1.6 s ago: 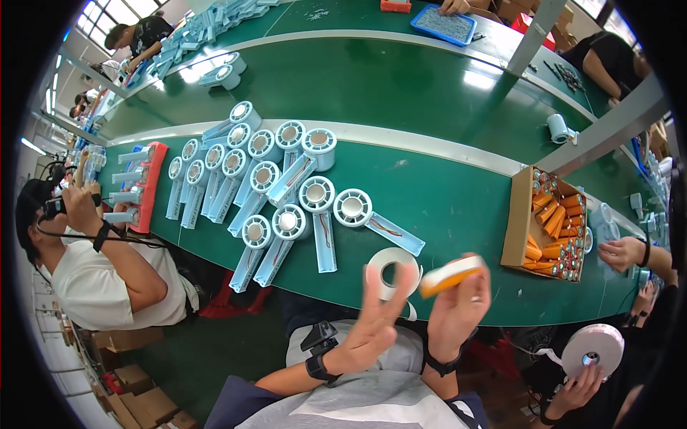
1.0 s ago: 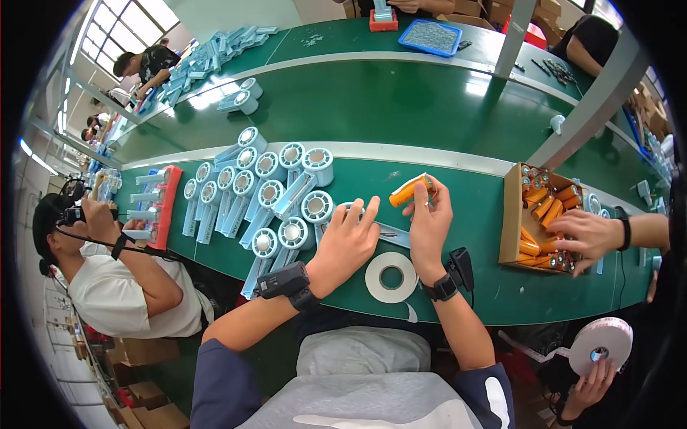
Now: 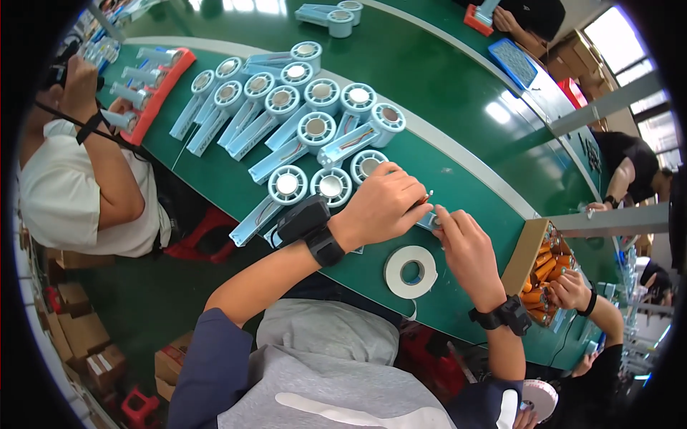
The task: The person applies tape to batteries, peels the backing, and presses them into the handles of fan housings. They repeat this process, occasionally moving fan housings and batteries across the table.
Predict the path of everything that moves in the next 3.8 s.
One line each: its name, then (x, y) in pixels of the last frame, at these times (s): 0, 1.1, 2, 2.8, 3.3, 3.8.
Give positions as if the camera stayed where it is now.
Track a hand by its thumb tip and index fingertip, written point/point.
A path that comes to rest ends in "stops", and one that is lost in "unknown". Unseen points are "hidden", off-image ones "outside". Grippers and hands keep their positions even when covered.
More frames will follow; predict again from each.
white tape roll: (410, 271) (410, 271) (410, 271) (410, 271) (402, 255) (420, 237)
orange battery: hidden (454, 239) (516, 111) (526, 155) stops
light blue fan housing: (425, 214) (424, 226) (490, 103) (508, 147) stops
orange battery: hidden hidden hidden (433, 257) (475, 257) (464, 263)
left hand: (425, 207)/(418, 202) (404, 229)/(416, 206) (458, 137)/(461, 116) (347, 294)/(351, 291) (372, 264)/(393, 264) (375, 249)/(398, 240)
right hand: (440, 234)/(440, 216) (422, 255)/(419, 227) (534, 267)/(543, 253) (426, 273)/(424, 255) (475, 263)/(475, 258) (464, 249)/(472, 239)

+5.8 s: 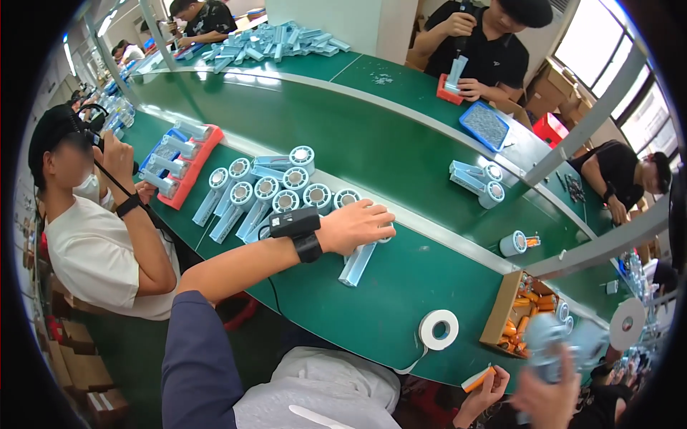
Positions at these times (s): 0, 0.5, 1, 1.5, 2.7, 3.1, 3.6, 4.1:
white tape roll: (438, 329) (438, 329) (438, 329) (438, 329) (438, 329) (434, 333) (436, 328) (430, 375)
orange battery: (478, 379) (458, 372) (407, 309) (399, 312) (383, 324) (389, 301) (426, 241) (426, 241)
light blue fan housing: (363, 251) (386, 279) (366, 323) (369, 324) (366, 318) (375, 300) (408, 244) (408, 244)
left hand: (362, 235)/(392, 234) (369, 275)/(374, 269) (356, 321)/(355, 314) (360, 325)/(353, 318) (365, 318)/(363, 312) (366, 309)/(368, 292) (408, 360)/(397, 355) (376, 337)/(379, 328)
right hand: (495, 370)/(496, 362) (473, 364)/(477, 356) (420, 305)/(422, 294) (408, 314)/(421, 301) (389, 345)/(380, 326) (415, 341)/(411, 332) (441, 349)/(442, 334) (445, 396)/(433, 375)

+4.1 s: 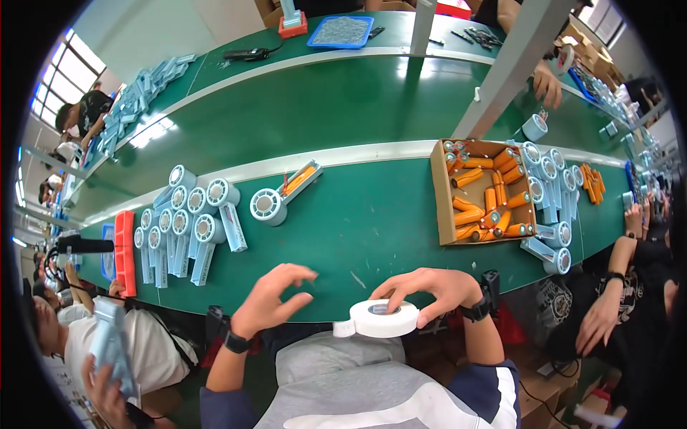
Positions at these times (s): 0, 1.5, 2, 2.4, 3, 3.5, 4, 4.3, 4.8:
white tape roll: (383, 316) (372, 329) (341, 320) (351, 321) (328, 308) (327, 318) (332, 312) (354, 331) (243, 293)
orange battery: hidden hidden (468, 245) (408, 284) (362, 297) (342, 277) (337, 279) (468, 99) (429, 231)
left hand: (312, 300)/(310, 290) (375, 366)/(382, 337) (355, 354)/(349, 328) (359, 349)/(348, 328) (314, 320)/(326, 312) (329, 335)/(332, 323) (324, 328)/(334, 315) (335, 353)/(341, 342) (244, 269)/(235, 247)
right hand: (417, 335)/(389, 315) (483, 204)/(491, 190) (486, 229)/(466, 210) (418, 262)/(396, 258) (353, 283)/(359, 273) (331, 253)/(334, 248) (328, 258)/(335, 252) (473, 73)/(462, 74) (453, 218)/(444, 206)

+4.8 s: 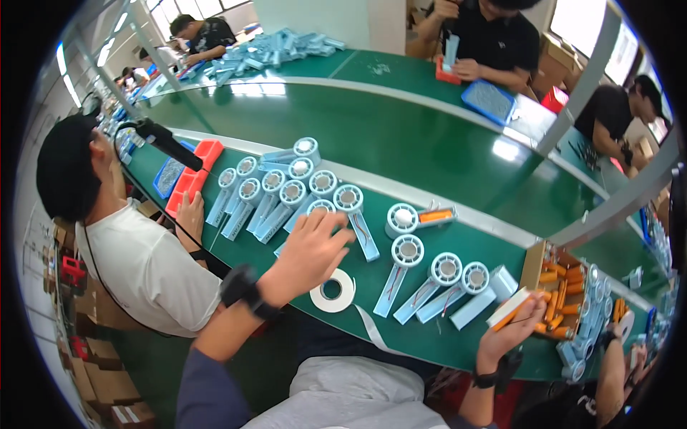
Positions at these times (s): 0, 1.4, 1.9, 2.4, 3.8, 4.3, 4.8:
white tape roll: (333, 290) (333, 290) (333, 290) (333, 290) (339, 294) (384, 347) (336, 314)
orange battery: (511, 310) hidden (398, 241) (396, 232) (452, 166) stops
light blue fan housing: (354, 214) (386, 234) (386, 234) (382, 223) (435, 171) stops
left hand: (346, 269)/(353, 245) (389, 217)/(383, 213) (388, 217)/(381, 210) (377, 230)/(390, 209) (336, 321)/(335, 303) (362, 369)/(375, 355) (335, 340)/(326, 319)
right hand: (534, 307)/(529, 295) (400, 241)/(398, 230) (409, 244)/(395, 235) (396, 249)/(398, 230) (414, 327)/(417, 321) (387, 304)/(375, 290) (558, 283)/(557, 281)

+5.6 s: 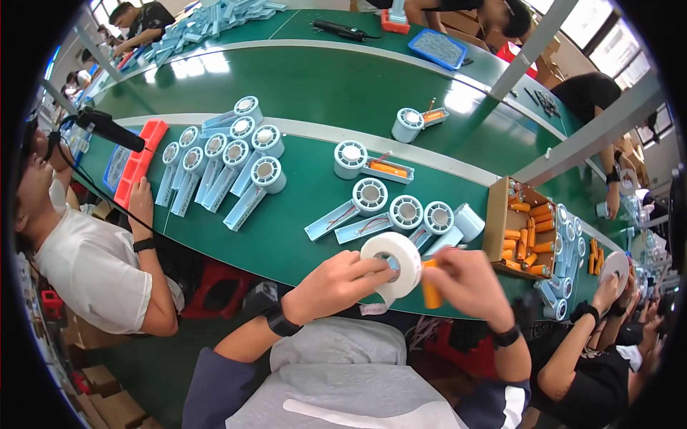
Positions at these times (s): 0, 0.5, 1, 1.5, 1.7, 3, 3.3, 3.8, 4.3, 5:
white tape roll: (391, 264) (353, 263) (343, 264) (320, 275) (323, 280) (276, 227) stops
orange battery: (430, 283) (394, 269) (374, 280) (365, 277) (369, 271) (464, 257) (438, 285) (420, 277) (419, 248) (421, 235)
light blue fan housing: (352, 207) (352, 207) (352, 207) (352, 207) (352, 207) (352, 207) (358, 205) (371, 214) (361, 224) (372, 235)
left hand: (368, 285)/(384, 271) (340, 292)/(353, 272) (320, 282)/(326, 272) (321, 298)/(324, 281) (322, 303)/(326, 285) (318, 245)/(335, 221) (353, 258)/(368, 231) (360, 216)/(362, 211) (356, 232)/(353, 230) (367, 229)/(364, 222)
right hand: (433, 264)/(444, 265) (391, 250)/(394, 254) (368, 274)/(383, 275) (359, 260)/(361, 261) (365, 251)/(364, 254) (498, 240)/(461, 240) (469, 269)/(434, 269) (451, 274)/(422, 262) (440, 258)/(426, 241) (418, 238)/(427, 228)

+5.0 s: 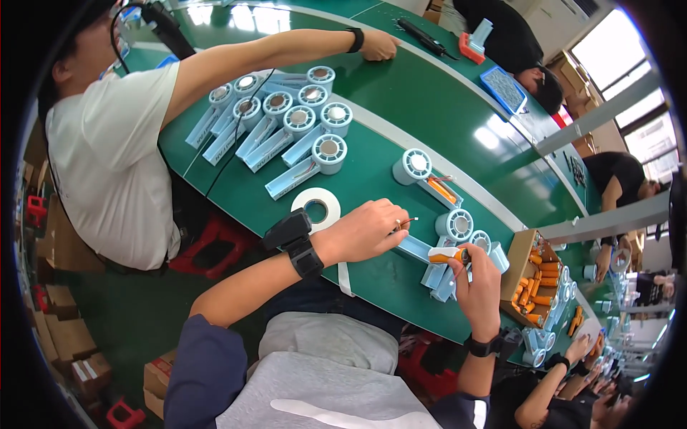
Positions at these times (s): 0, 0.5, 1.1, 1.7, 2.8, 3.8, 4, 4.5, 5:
white tape roll: (316, 210) (316, 210) (316, 210) (316, 210) (316, 210) (316, 210) (316, 210) (316, 210) (333, 226)
orange battery: (448, 255) (451, 254) (443, 265) (436, 275) (421, 252) (455, 123) (455, 123) hidden hidden
light blue fan housing: (406, 243) (416, 247) (415, 251) (417, 270) (405, 249) (471, 129) stops
orange battery: hidden hidden hidden hidden hidden hidden (534, 279) (327, 221) (394, 248)
left hand: (404, 237)/(402, 229) (410, 234)/(405, 231) (420, 235)/(418, 230) (412, 269)/(410, 256) (403, 256)/(400, 247) (350, 237)/(332, 233) (332, 264)/(309, 273) (306, 287)/(298, 292) (299, 219)/(321, 212)
right hand: (451, 259)/(461, 252) (439, 260)/(447, 245) (425, 259)/(439, 250) (414, 276)/(435, 264) (457, 263)/(456, 245) (515, 294)/(517, 281) (526, 292)/(531, 282) (335, 230)/(339, 217) (387, 254)/(394, 239)

